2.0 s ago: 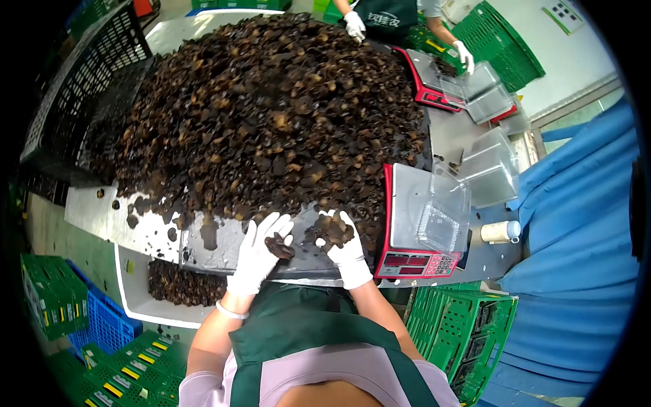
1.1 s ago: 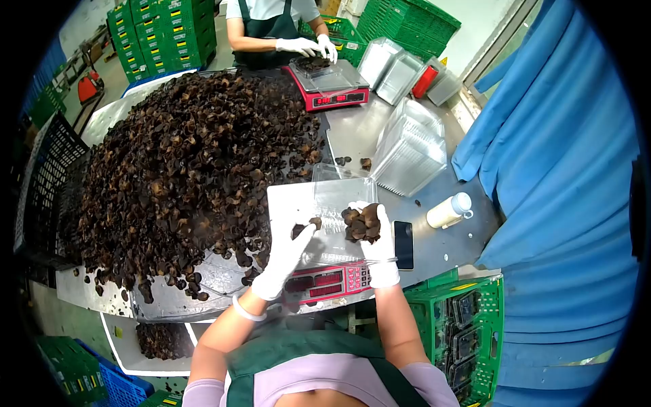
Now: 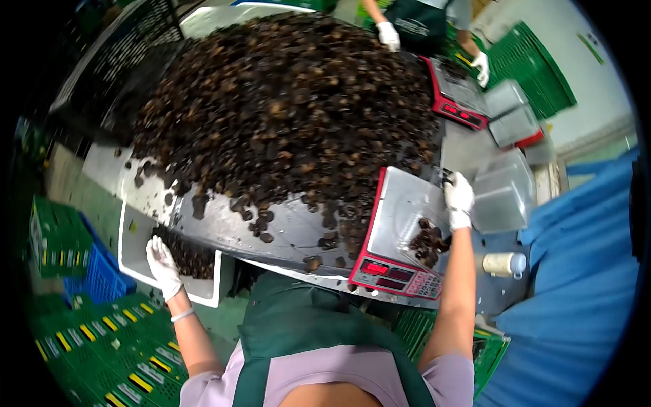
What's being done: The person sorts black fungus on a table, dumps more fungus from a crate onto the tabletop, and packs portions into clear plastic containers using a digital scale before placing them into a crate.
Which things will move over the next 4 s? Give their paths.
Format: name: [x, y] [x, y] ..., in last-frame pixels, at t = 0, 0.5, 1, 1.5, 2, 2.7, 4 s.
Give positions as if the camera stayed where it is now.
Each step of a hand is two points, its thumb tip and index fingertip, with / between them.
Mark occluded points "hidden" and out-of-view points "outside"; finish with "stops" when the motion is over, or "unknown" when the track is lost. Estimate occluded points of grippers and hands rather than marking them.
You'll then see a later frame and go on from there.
left hand: [146, 248]/[149, 240] [201, 222]/[202, 217] [229, 225]/[230, 224] [227, 230]/[231, 228] [227, 229]/[230, 225] [228, 230]/[229, 224] [268, 134]/[265, 114]
right hand: [448, 183]/[451, 179] [384, 241]/[389, 228] [320, 225]/[326, 208] [365, 213]/[375, 200] [349, 195]/[364, 189] [288, 193]/[285, 187] [291, 140]/[290, 103]

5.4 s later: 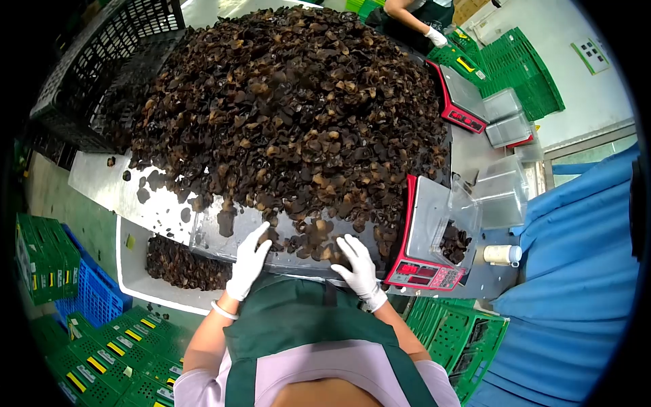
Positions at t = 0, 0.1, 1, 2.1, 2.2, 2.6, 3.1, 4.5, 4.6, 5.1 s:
handful of black fungus: [317, 242] [317, 242] [299, 235] [452, 246] [469, 247] [455, 243] stops
small clump of black fungus: hidden [261, 233] [259, 240] [406, 231] [431, 227] [449, 239] [445, 241] hidden hidden hidden
small handful of black fungus: hidden hidden hidden hidden hidden hidden hidden [347, 241] [345, 237] [309, 243]
left hand: [269, 244]/[267, 227] [259, 234]/[263, 225] [245, 236]/[259, 231] [413, 225]/[416, 220] [441, 227]/[441, 220] [454, 244]/[463, 228] [417, 271]/[424, 255] [278, 237]/[276, 227] [272, 234]/[273, 224] [284, 238]/[308, 221]
right hand: [334, 267]/[340, 240] [341, 268]/[356, 240] [305, 251]/[299, 234] [477, 246]/[466, 230] [496, 249]/[484, 231] [478, 244]/[475, 239] [462, 264]/[478, 239] [354, 230]/[337, 223] [356, 226]/[338, 217] [333, 221]/[305, 220]

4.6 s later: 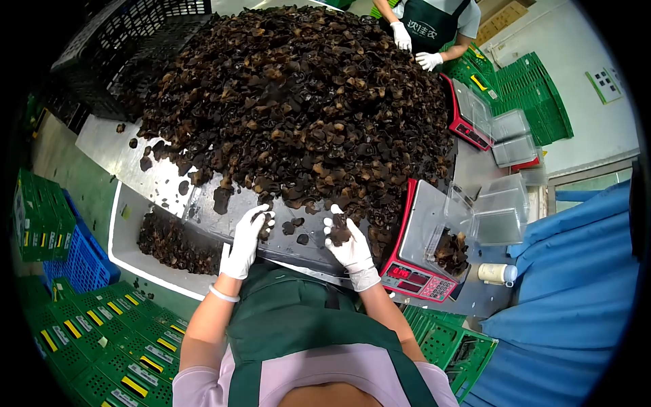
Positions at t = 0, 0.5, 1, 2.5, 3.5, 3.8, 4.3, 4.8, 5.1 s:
clear plastic clamshell container: [454, 238] [454, 238] [454, 238] [436, 232] [436, 250] [482, 350] hidden hidden hidden
clear plastic clamshell container: hidden hidden hidden hidden hidden hidden [519, 220] [503, 211] [512, 221]
handful of black fungus: [451, 251] [451, 251] [451, 251] [451, 251] [450, 260] [486, 350] hidden hidden hidden
small handful of black fungus: [339, 230] [301, 231] [324, 224] [451, 251] hidden hidden hidden hidden hidden
left hand: [265, 217]/[268, 207] [275, 213]/[302, 203] [221, 200]/[219, 191] [422, 251]/[425, 241] [432, 272]/[435, 265] [467, 310]/[475, 300] [448, 297]/[449, 290] [370, 297]/[366, 284] [333, 281]/[330, 270]
right hand: [350, 219]/[334, 209] [328, 210]/[300, 207] [344, 213]/[326, 197] [484, 237]/[480, 228] [456, 288]/[453, 287] [494, 372]/[493, 370] [518, 306]/[520, 302] [510, 219]/[513, 221] [517, 234]/[521, 233]

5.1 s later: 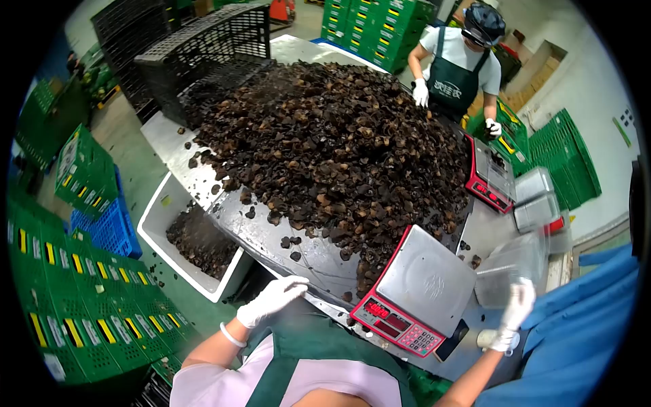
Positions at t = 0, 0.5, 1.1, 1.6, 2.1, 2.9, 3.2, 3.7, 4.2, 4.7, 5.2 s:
clear plastic clamshell container: [509, 273] [430, 281] stops
left hand: [304, 291]/[306, 283] [309, 184]/[314, 165] [289, 252]/[298, 245] [295, 257]/[304, 242] [295, 245]/[299, 239] [253, 246]/[251, 217] [292, 270]/[304, 251] [271, 249]/[276, 225] [254, 256]/[258, 237] [248, 258]/[254, 245] [275, 254]/[277, 229]
right hand: [513, 286]/[517, 286] [366, 249]/[397, 222] [317, 269]/[316, 251] [316, 260]/[326, 243] [350, 271]/[352, 264] [341, 254]/[342, 238] [327, 280]/[336, 268] [315, 253]/[318, 245] [299, 234]/[301, 223] [284, 231]/[286, 219] [319, 286]/[331, 263]

